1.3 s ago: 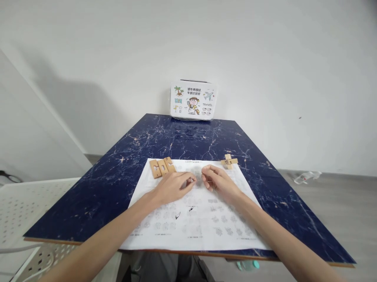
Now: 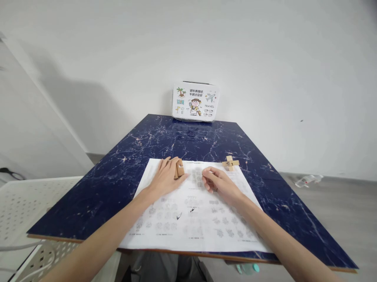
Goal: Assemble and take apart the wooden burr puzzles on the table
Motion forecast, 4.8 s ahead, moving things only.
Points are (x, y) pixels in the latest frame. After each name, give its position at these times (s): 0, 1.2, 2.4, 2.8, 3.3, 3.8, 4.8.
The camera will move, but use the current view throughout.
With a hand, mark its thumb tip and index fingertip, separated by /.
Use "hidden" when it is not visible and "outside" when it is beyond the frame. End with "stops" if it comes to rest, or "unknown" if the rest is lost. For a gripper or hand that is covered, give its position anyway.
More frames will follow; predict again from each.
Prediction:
flat wooden puzzle piece with oval slot: hidden (183, 176) (186, 178) (187, 178) (186, 178) (188, 177) (189, 163)
flat wooden puzzle piece with C-shaped cutout: (180, 168) (190, 177) (194, 176) (195, 175) (195, 177) (198, 178) (201, 169)
left hand: (187, 175)/(182, 161) (174, 165)/(175, 168) (179, 167)/(178, 171) (186, 168)/(177, 180) (181, 166)/(177, 171) (191, 183)/(183, 177) (184, 164)/(185, 171)
right hand: (202, 171)/(206, 178) (193, 189)/(189, 176) (197, 185)/(196, 178) (196, 185)/(198, 167) (193, 187)/(195, 169) (197, 187)/(197, 169) (198, 180)/(199, 172)

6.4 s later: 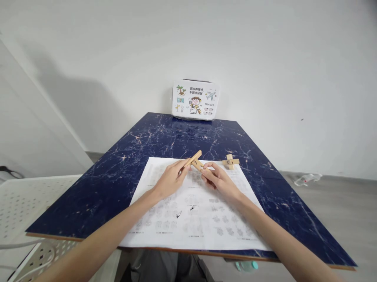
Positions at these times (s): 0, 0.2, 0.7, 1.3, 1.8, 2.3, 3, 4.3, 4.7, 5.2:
flat wooden puzzle piece with oval slot: (193, 159) (194, 159) (197, 166) (196, 163) (191, 160) (194, 162) (195, 160) (199, 168) (201, 169) (206, 161)
flat wooden puzzle piece with C-shaped cutout: (200, 167) (201, 167) (202, 170) (202, 168) (198, 166) (200, 167) (199, 168) (196, 166) (197, 166) (205, 157)
left hand: (190, 166)/(196, 161) (191, 167)/(196, 161) (191, 176)/(204, 167) (193, 168)/(194, 165) (190, 165)/(193, 156) (190, 172)/(199, 156) (190, 169)/(196, 155) (191, 176)/(198, 170) (190, 177)/(199, 172) (184, 165)/(184, 158)
right hand: (202, 169)/(205, 171) (202, 168)/(206, 170) (202, 170)/(205, 172) (203, 168)/(206, 169) (201, 170)/(204, 168) (203, 170)/(204, 168) (200, 171)/(202, 165) (199, 176)/(201, 186) (199, 176)/(200, 186) (205, 166)/(205, 172)

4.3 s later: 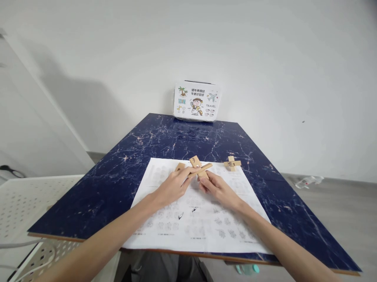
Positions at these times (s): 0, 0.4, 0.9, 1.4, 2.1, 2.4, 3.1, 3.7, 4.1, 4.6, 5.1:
flat wooden puzzle piece with notched slot: (179, 168) (179, 168) (180, 168) (181, 167) (198, 163) (200, 165) (200, 164) (197, 164) stops
flat wooden puzzle piece with oval slot: (201, 169) (203, 171) (209, 163) (209, 162) (201, 170) (202, 171) (201, 171) (199, 172) (198, 172) (195, 171) (196, 170)
flat wooden puzzle piece with C-shaped cutout: (199, 167) (199, 168) (208, 159) (208, 159) hidden hidden hidden hidden hidden (197, 182) hidden
left hand: (193, 177)/(200, 171) (192, 179)/(201, 174) (186, 167)/(186, 159) (182, 171)/(175, 175) (194, 167)/(198, 168) (195, 167)/(198, 167) (197, 166)/(193, 166) (193, 165)/(190, 169) (194, 166)/(191, 174) (197, 168)/(198, 178) (195, 168)/(194, 177)
right hand: (201, 177)/(203, 187) (202, 178)/(202, 187) (208, 168)/(207, 174) (208, 167)/(206, 172) (205, 176)/(203, 177) (204, 177)/(202, 178) stops

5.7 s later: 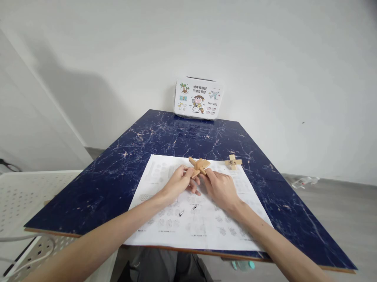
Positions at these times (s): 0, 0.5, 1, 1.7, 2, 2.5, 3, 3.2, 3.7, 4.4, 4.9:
flat wooden puzzle piece with notched slot: (201, 166) (202, 164) (201, 165) (199, 162) (195, 171) (221, 156) (223, 164) stops
flat wooden puzzle piece with oval slot: (197, 166) (199, 163) (201, 168) (198, 165) (197, 168) (221, 157) (226, 160) stops
flat wooden puzzle piece with C-shaped cutout: hidden hidden (193, 163) (192, 163) (194, 170) (217, 156) (222, 156) stops
left hand: (196, 166)/(194, 173) (196, 164)/(194, 170) (206, 177)/(198, 155) (202, 168)/(195, 155) (189, 155)/(185, 154) (185, 155)/(185, 158) (194, 164)/(191, 169) stops
right hand: (203, 175)/(205, 179) (205, 174)/(205, 179) (204, 173)/(203, 181) (205, 169)/(203, 177) (203, 170)/(201, 180) (218, 160)/(218, 164) (202, 170)/(206, 181) stops

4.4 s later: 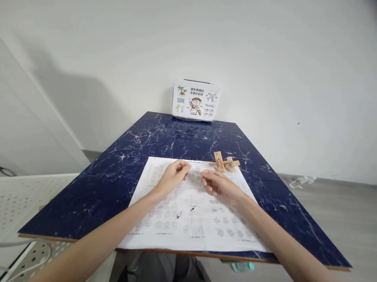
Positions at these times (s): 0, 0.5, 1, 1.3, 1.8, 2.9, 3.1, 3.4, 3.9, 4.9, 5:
pale wooden cross burr puzzle of square bars: (231, 164) (231, 164) (231, 164) (231, 164) (229, 163) (238, 157) (243, 150) (219, 157) (203, 167) (198, 167) (198, 166)
left hand: (193, 165)/(188, 172) (193, 165)/(189, 172) (193, 166)/(189, 173) (193, 166)/(189, 172) (192, 166)/(190, 170) (193, 166)/(190, 170) (193, 166)/(190, 170) (194, 166)/(192, 171) (203, 174)/(199, 163) stops
right hand: (200, 172)/(206, 183) (200, 172)/(206, 183) (201, 175)/(201, 182) (208, 166)/(209, 176) (228, 156)/(225, 160) (244, 153)/(243, 152) (251, 150)/(250, 147) (228, 154)/(225, 149) (210, 166)/(208, 163) (205, 170)/(203, 173) (204, 170)/(202, 173)

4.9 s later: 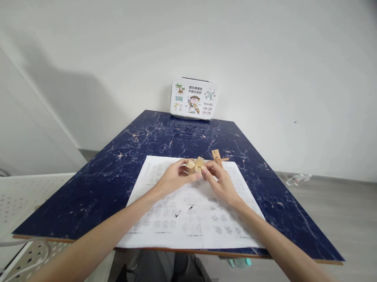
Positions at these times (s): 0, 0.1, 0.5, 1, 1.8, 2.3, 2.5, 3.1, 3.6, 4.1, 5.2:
pale wooden cross burr puzzle of square bars: (196, 165) (196, 165) (193, 166) (197, 168) (201, 176) (200, 174) (200, 174) (200, 171) (198, 172) (192, 164) (194, 179)
left hand: (201, 175)/(199, 164) (202, 176)/(198, 164) (199, 178)/(192, 160) (201, 176)/(199, 162) (202, 188)/(204, 169) (204, 187)/(202, 163) (204, 187)/(202, 162) (203, 184)/(201, 162) (202, 181)/(199, 160) (189, 158)/(193, 156) (193, 185)/(188, 173)
right hand: (203, 169)/(201, 171) (202, 169)/(200, 172) (198, 173)/(198, 182) (198, 175)/(198, 184) (203, 185)/(202, 195) (198, 177)/(197, 174) (199, 177)/(199, 174) (199, 176)/(199, 174) (207, 166)/(193, 164) (193, 180)/(190, 175) (202, 175)/(207, 181)

